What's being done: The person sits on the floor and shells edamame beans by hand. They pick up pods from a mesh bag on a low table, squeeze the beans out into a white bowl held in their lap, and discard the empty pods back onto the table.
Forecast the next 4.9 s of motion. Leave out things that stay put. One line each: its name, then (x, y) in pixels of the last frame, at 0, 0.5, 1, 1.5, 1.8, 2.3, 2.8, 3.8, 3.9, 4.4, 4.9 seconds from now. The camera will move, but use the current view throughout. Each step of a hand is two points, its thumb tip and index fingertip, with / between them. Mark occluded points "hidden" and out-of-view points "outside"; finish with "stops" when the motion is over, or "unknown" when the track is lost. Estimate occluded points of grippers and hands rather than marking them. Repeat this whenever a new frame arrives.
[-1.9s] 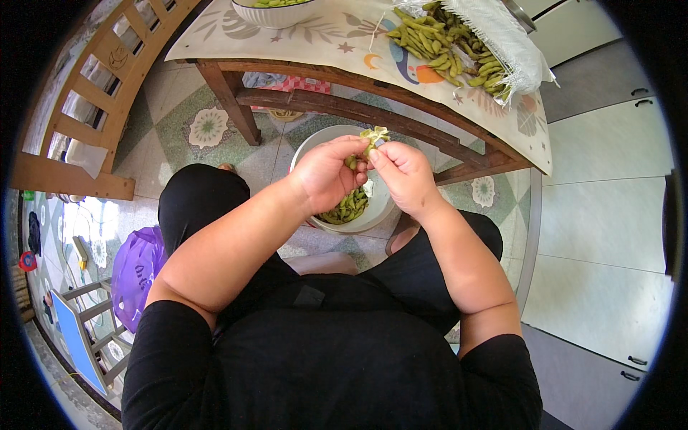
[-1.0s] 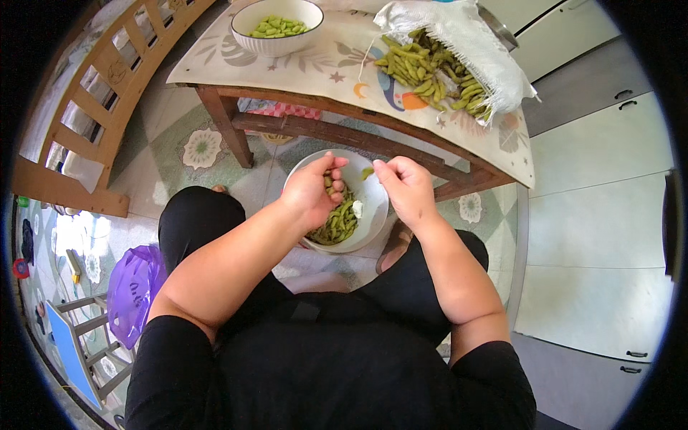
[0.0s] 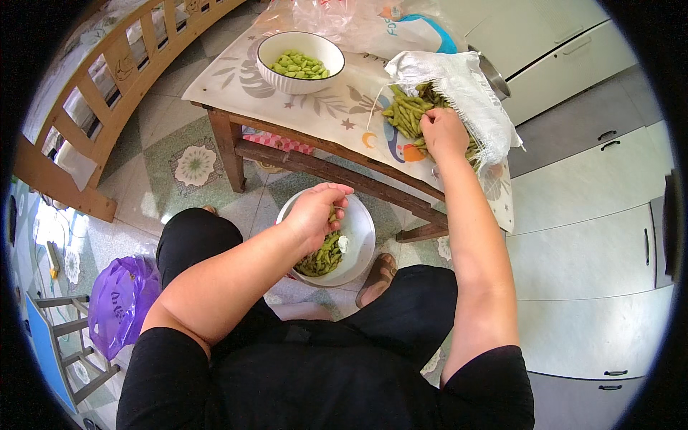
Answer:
green edamame pod: hidden hidden (394, 174) (377, 209) hidden hidden hidden hidden hidden hidden hidden
green edamame pod: hidden hidden hidden hidden hidden hidden (373, 203) (366, 225) (364, 226) (364, 221) (358, 216)
handful of shelled edamame beans: (332, 215) (334, 216) hidden hidden hidden hidden hidden hidden hidden hidden (350, 232)
left hand: (342, 192)/(349, 192) (345, 195)/(351, 194) (366, 188)/(369, 186) (367, 205)/(367, 209) (343, 183)/(348, 195) (349, 184)/(354, 193) (368, 209)/(373, 200) (366, 216)/(368, 220) (366, 216)/(368, 219) (355, 205)/(359, 211) (356, 212)/(357, 210)
right hand: (427, 118)/(430, 117) (427, 115)/(429, 115) (415, 178)/(415, 179) (385, 215)/(384, 204) (409, 187)/(408, 177) (436, 126)/(438, 122) (386, 208)/(377, 210) (370, 224)/(362, 231) (370, 224)/(362, 230) (373, 219)/(363, 228) (366, 218)/(366, 218)

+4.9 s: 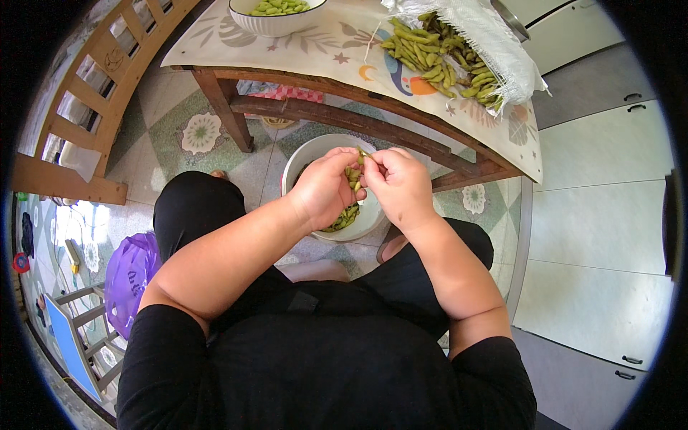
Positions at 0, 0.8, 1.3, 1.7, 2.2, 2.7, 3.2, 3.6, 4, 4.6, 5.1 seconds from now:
green edamame pod: (361, 159) (358, 141) (365, 162) (363, 164) (363, 158) hidden hidden hidden hidden hidden hidden
green edamame pod: hidden hidden hidden hidden hidden hidden hidden (426, 85) (371, 152) (367, 180) (367, 168)
handful of shelled edamame beans: (353, 177) hidden hidden (342, 185) (344, 174) (329, 171) (334, 165) hidden hidden hidden hidden
left hand: (358, 155)/(360, 152) (359, 147)/(358, 152) (360, 155)/(357, 164) (362, 157)/(361, 164) (350, 146)/(360, 159) (341, 142)/(352, 146) (347, 135)/(356, 146) (359, 136)/(366, 138) (365, 146)/(368, 141) (349, 182)/(355, 176) (359, 172)/(356, 171)
right hand: (370, 161)/(372, 162) (373, 155)/(371, 165) (368, 183)/(368, 191) (366, 182)/(372, 186) (371, 171)/(380, 174) (383, 154)/(392, 169) (434, 68)/(442, 67) (446, 96)/(432, 100) (388, 153)/(374, 162) (377, 188)/(385, 187) (374, 172)/(367, 180)

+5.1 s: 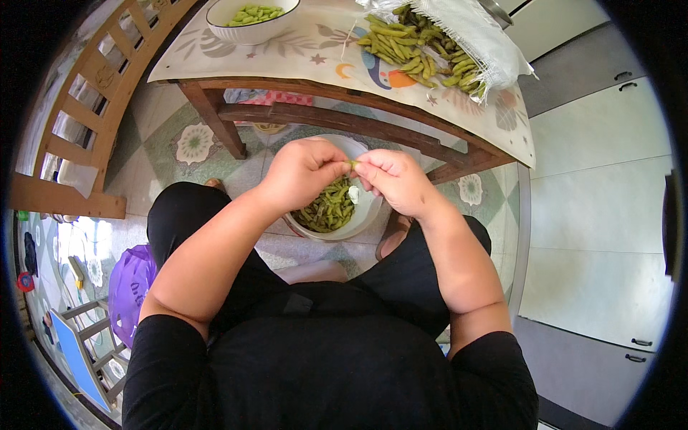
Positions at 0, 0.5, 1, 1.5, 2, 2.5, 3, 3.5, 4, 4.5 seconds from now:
green edamame pod: (353, 164) (378, 135) (355, 151) (355, 159) (355, 152) (344, 162) (347, 168) hidden hidden hidden
handful of shelled edamame beans: hidden hidden hidden hidden hidden hidden (325, 173) (314, 171) (303, 168) (231, 2)
left hand: (344, 169)/(342, 168) (350, 171)/(350, 163) (351, 154)/(356, 147) (346, 157)/(352, 158) (350, 159)/(360, 146) (337, 149)/(346, 157) (331, 147)/(343, 149) (333, 163)/(348, 157) (320, 141)/(330, 148) outside
right hand: (358, 167)/(354, 177) (384, 133)/(367, 143) (368, 146)/(352, 166) (363, 157)/(351, 180) (360, 159)/(352, 175) (349, 169)/(348, 182) (350, 170)/(359, 177) (357, 159)/(372, 173) (357, 167)/(361, 166) (350, 173)/(355, 162)

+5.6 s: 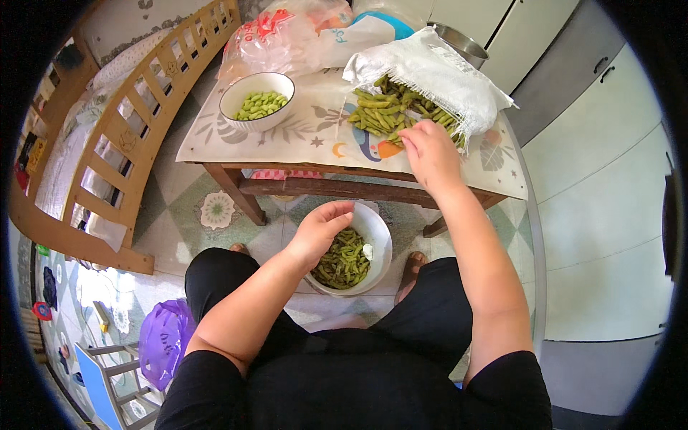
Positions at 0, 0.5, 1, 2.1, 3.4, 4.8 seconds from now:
green edamame pod: hidden hidden (387, 192) (355, 226) stops
left hand: (351, 215)/(355, 205) (354, 217)/(359, 212) (352, 211)/(358, 199) (352, 229)/(351, 229) (346, 217)/(357, 218) (346, 219)/(350, 228)
right hand: (408, 141)/(407, 136) (405, 134)/(403, 129) (385, 198)/(385, 187) (356, 241)/(347, 241) (360, 229)/(359, 226) (358, 235)/(354, 245)

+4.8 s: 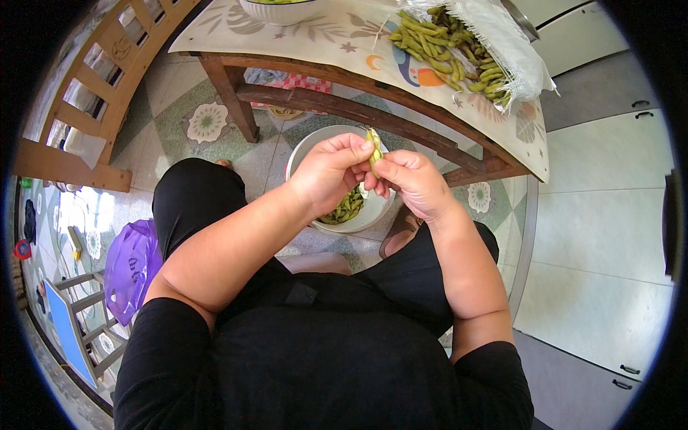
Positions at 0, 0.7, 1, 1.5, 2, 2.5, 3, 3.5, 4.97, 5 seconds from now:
green edamame pod: (374, 148) (368, 143) (372, 142) (366, 138) (368, 136) (378, 131) hidden hidden hidden hidden
handful of shelled edamame beans: hidden (354, 169) (358, 167) (355, 175) (356, 176) (350, 164) (347, 165) hidden (285, 143) (285, 143)
left hand: (367, 142)/(369, 153) (359, 142)/(370, 147) (364, 143)/(371, 145) (362, 148)/(365, 150) (366, 150)/(371, 151) (353, 146)/(357, 141) (353, 135)/(361, 142) (362, 129)/(366, 134) (287, 118)/(299, 123) (287, 118)/(298, 123)
right hand: (378, 164)/(369, 175) (374, 155)/(374, 161) (377, 149)/(378, 157) (376, 151)/(371, 153) (378, 150)/(374, 152) (385, 147)/(383, 144) (452, 79)/(451, 77) (445, 76)/(446, 73) (360, 201)/(361, 204) (360, 202)/(361, 205)

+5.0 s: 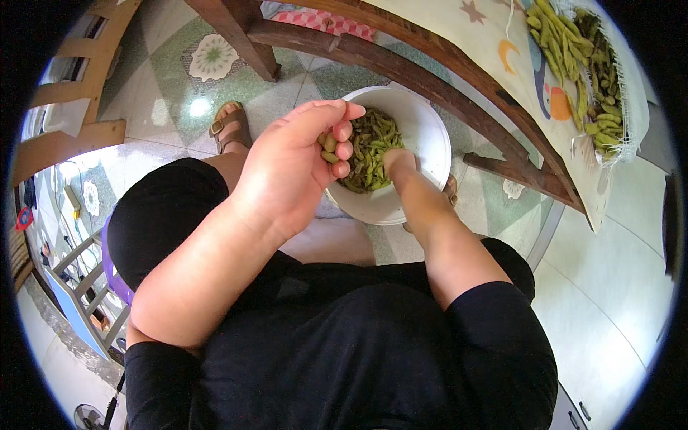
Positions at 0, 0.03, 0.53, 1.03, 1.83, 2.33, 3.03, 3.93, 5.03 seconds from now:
handful of shelled edamame beans: (329, 148) (329, 148) (367, 161) (328, 148) (353, 150) hidden hidden hidden (429, 202)
green edamame pod: hidden hidden hidden hidden (362, 163) (460, 218) (466, 231) (460, 206) (452, 179)
left hand: (337, 104)/(356, 114) (337, 104)/(355, 114) (385, 121)/(398, 130) (336, 104)/(355, 110) (380, 115)/(389, 120) (466, 207)/(473, 200) (472, 254)/(469, 248) (456, 181)/(469, 201) (443, 175)/(444, 169)
right hand: (395, 166)/(395, 168) (395, 167)/(396, 169) (390, 160)/(387, 159) (365, 170)/(361, 169) (373, 167)/(370, 162) (467, 234)/(466, 211) (453, 249)/(447, 238) (471, 204)/(457, 217) (471, 180)/(456, 182)

